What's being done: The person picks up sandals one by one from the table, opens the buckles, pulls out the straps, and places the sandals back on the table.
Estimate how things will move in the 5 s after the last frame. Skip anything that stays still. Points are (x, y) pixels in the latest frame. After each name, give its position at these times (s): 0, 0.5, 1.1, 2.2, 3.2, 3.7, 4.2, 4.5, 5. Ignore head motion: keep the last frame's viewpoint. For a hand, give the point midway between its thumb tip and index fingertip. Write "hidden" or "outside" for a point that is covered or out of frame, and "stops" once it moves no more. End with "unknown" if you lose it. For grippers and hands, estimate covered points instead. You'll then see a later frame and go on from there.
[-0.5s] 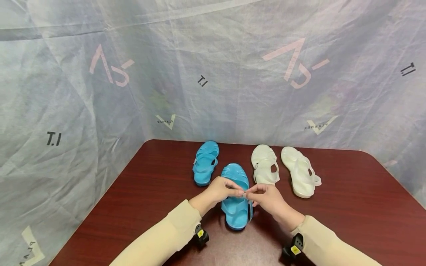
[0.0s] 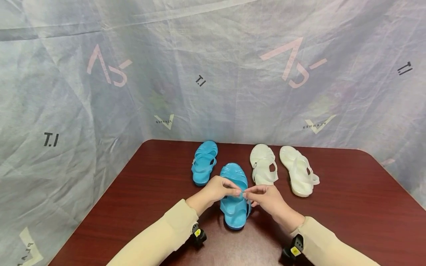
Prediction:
left hand: (242, 192) (237, 189) (239, 190) (236, 193) (242, 193) (242, 193) (234, 192) (229, 188) (218, 194)
right hand: (245, 193) (246, 194) (244, 194) (243, 194) (245, 194) (244, 194) (247, 194) (248, 193) (251, 201)

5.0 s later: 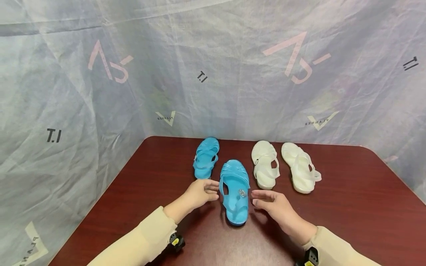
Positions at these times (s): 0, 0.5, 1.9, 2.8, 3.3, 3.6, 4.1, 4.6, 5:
blue sandal: (235, 193) (235, 193) (235, 193) (235, 190) (235, 188) (235, 187) (235, 185) stops
left hand: (220, 191) (225, 199) (229, 206) (228, 202) (228, 200) (228, 199) (228, 196) stops
right hand: (253, 198) (249, 200) (245, 208) (246, 204) (245, 202) (245, 201) (245, 198) stops

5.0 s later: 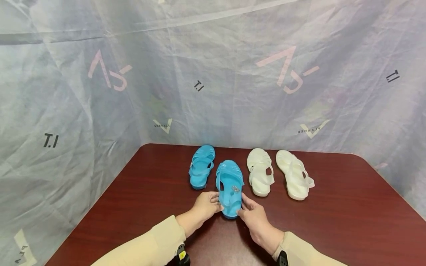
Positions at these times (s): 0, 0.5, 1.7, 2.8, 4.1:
blue sandal: (230, 189) (230, 189) (230, 185) (230, 180) (230, 173)
left hand: (223, 201) (223, 201) (223, 195) (224, 189) (224, 181)
right hand: (240, 203) (240, 203) (240, 197) (240, 191) (241, 184)

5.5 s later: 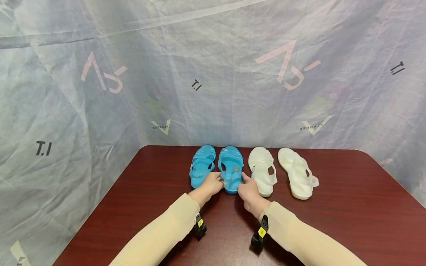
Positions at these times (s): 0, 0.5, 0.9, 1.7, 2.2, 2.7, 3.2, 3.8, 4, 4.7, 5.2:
left hand: (225, 178) (224, 177) (224, 177) (224, 172) (229, 162) (242, 162) (250, 168) (257, 174) (258, 177) (267, 182) (266, 183)

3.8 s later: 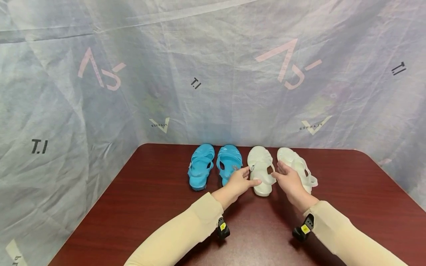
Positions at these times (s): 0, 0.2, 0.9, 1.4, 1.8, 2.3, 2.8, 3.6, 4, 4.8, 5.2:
white sandal: (262, 171) (261, 171) (261, 171) (262, 172) (262, 174) (262, 176) (261, 178) (262, 181) (263, 183) (263, 187) (264, 189)
left hand: (256, 174) (257, 177) (266, 182) (265, 183) (264, 184) (265, 187) (264, 190) (264, 193) (264, 195) (264, 200) (264, 203)
right hand: (277, 166) (277, 170) (272, 176) (272, 177) (273, 178) (273, 181) (273, 183) (274, 187) (274, 189) (275, 194) (276, 196)

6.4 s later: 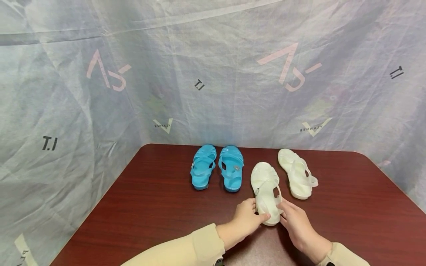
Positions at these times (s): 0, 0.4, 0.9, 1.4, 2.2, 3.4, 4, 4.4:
left hand: (265, 207) (264, 208) (262, 206) (259, 206) (257, 201) (259, 195) (258, 202) (258, 199)
right hand: (278, 202) (279, 201) (282, 190) (263, 179) (262, 192) stops

